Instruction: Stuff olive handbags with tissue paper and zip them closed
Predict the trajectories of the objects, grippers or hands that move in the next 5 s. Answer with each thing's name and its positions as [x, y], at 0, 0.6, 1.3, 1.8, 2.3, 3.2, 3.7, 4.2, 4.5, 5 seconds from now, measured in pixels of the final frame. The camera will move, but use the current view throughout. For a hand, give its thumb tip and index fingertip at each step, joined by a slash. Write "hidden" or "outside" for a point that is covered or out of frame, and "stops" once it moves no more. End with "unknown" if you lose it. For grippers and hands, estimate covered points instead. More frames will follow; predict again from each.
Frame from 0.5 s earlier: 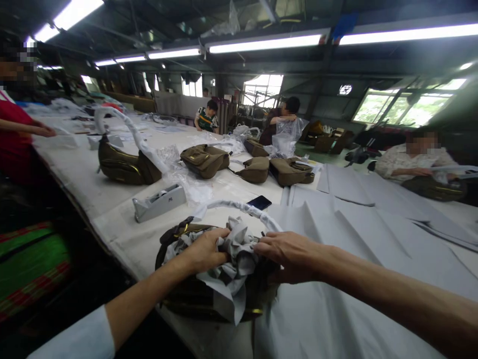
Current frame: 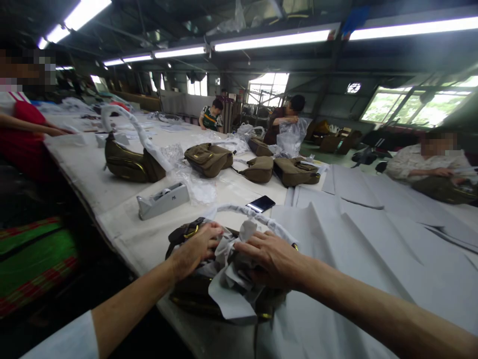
olive handbag with gold zippers and white-wrapped handle: [226, 281] [223, 289] [224, 285] [229, 286] [233, 281] [232, 287] [228, 282] [211, 295] [220, 289] [216, 288]
crumpled white tissue paper: [233, 267] [244, 282] [243, 264] [227, 263] [230, 262] [238, 264] [234, 262] [241, 263] [243, 260] [232, 256]
left hand: [225, 237]/[230, 238] [236, 276]/[228, 261] unknown
right hand: [249, 275]/[232, 249] [260, 280]/[261, 273] [276, 275]/[280, 264] [274, 259]/[270, 253] [266, 242]/[268, 248] [261, 298]/[250, 273] [267, 281]/[265, 275] [268, 282]/[272, 287] [280, 273]/[263, 267] [273, 280]/[279, 285]

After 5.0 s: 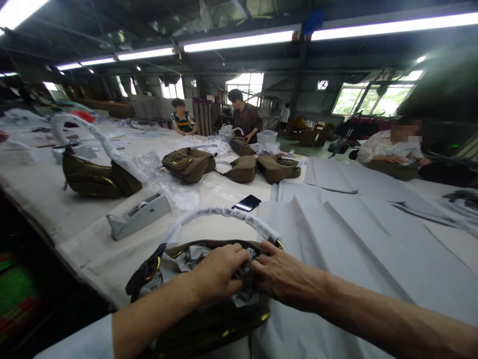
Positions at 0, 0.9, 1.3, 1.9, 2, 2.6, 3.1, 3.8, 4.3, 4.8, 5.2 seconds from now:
olive handbag with gold zippers and white-wrapped handle: [206, 301] [211, 303] [214, 296] [207, 305] [207, 305] [187, 306] [188, 311] [205, 291] [209, 283] [217, 299] [211, 291]
crumpled white tissue paper: [213, 267] [224, 270] [228, 270] [225, 269] [226, 269] [206, 283] [199, 283] [202, 269] [206, 260] [207, 279] [206, 269]
left hand: [238, 279]/[243, 270] [217, 277]/[224, 257] [219, 295]/[233, 289] unknown
right hand: [256, 284]/[264, 288] [246, 275]/[245, 276] [251, 259]/[252, 257] [256, 266]/[253, 268] [257, 266]/[255, 269] [245, 271]/[243, 272] [243, 295]/[239, 289] [244, 286]/[247, 289] [242, 286]/[246, 289] [196, 279]/[191, 278] [214, 311]/[225, 293]

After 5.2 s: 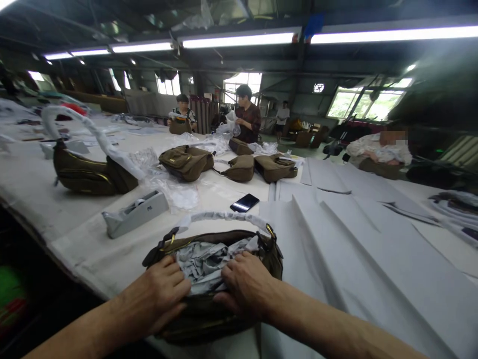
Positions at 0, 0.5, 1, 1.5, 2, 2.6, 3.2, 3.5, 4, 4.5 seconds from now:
olive handbag with gold zippers and white-wrapped handle: [215, 287] [219, 289] [217, 294] [215, 297] [217, 297] [217, 300] [210, 308] [209, 309] [208, 307] [211, 306]
crumpled white tissue paper: [209, 265] [207, 262] [204, 263] [201, 268] [204, 273] [198, 282] [187, 284] [188, 290] [183, 286] [184, 285]
left hand: [185, 295]/[182, 303] [262, 267]/[274, 251] [259, 271]/[267, 262] [261, 277]/[261, 278] [278, 267]/[275, 272] [266, 264]/[261, 280] [248, 275]/[246, 286] [251, 281]/[253, 286] [238, 319]/[238, 289] [236, 290]/[234, 280]
right hand: [218, 306]/[229, 288] [269, 244]/[267, 242] [287, 235]/[273, 243] [286, 234]/[273, 244] [287, 238]/[275, 247] [278, 240]/[277, 255] [266, 271]/[275, 241] [265, 274]/[260, 275] [259, 287]/[264, 286] [265, 267]/[259, 263]

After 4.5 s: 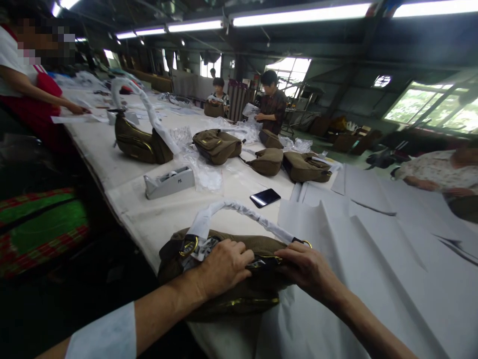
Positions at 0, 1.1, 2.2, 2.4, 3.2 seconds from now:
left hand: [247, 274]/[247, 265] [252, 266]/[252, 265] [255, 271]/[255, 267] [255, 266]/[253, 267] [258, 264]/[259, 268]
right hand: [280, 263]/[275, 257] [278, 268]/[259, 248] [288, 264]/[284, 261] [284, 262]/[284, 265] [280, 267]/[281, 263]

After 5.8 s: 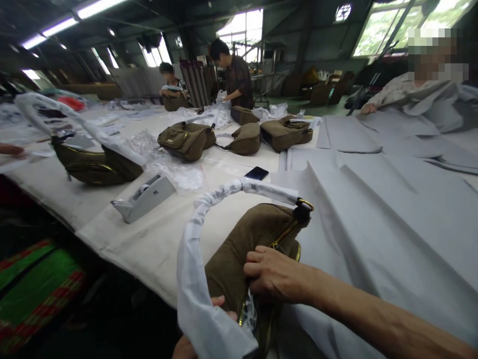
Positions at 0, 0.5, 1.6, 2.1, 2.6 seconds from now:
olive handbag with gold zippers and white-wrapped handle: [246, 279] [241, 272] [241, 270] [236, 272] [236, 299]
crumpled white tissue paper: [248, 307] [228, 289] [237, 263] [221, 298] [210, 325]
right hand: [252, 300]/[263, 292] [240, 288]/[239, 274] [204, 346]/[200, 320] [224, 328]/[230, 300] [227, 307]/[244, 295]

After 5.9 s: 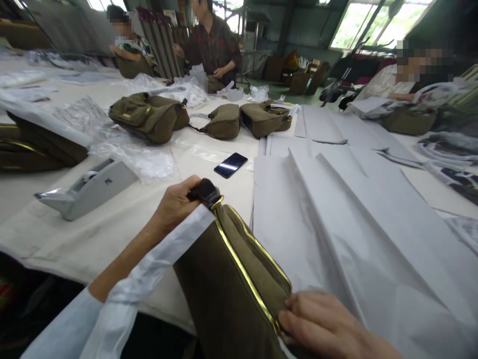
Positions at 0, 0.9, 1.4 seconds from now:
olive handbag with gold zippers and white-wrapped handle: [233, 284] [214, 263] [217, 271]
left hand: [212, 195]/[208, 192] [243, 316]/[252, 290] [247, 252]/[236, 261]
right hand: [289, 340]/[274, 323] [241, 299]/[244, 312] unknown

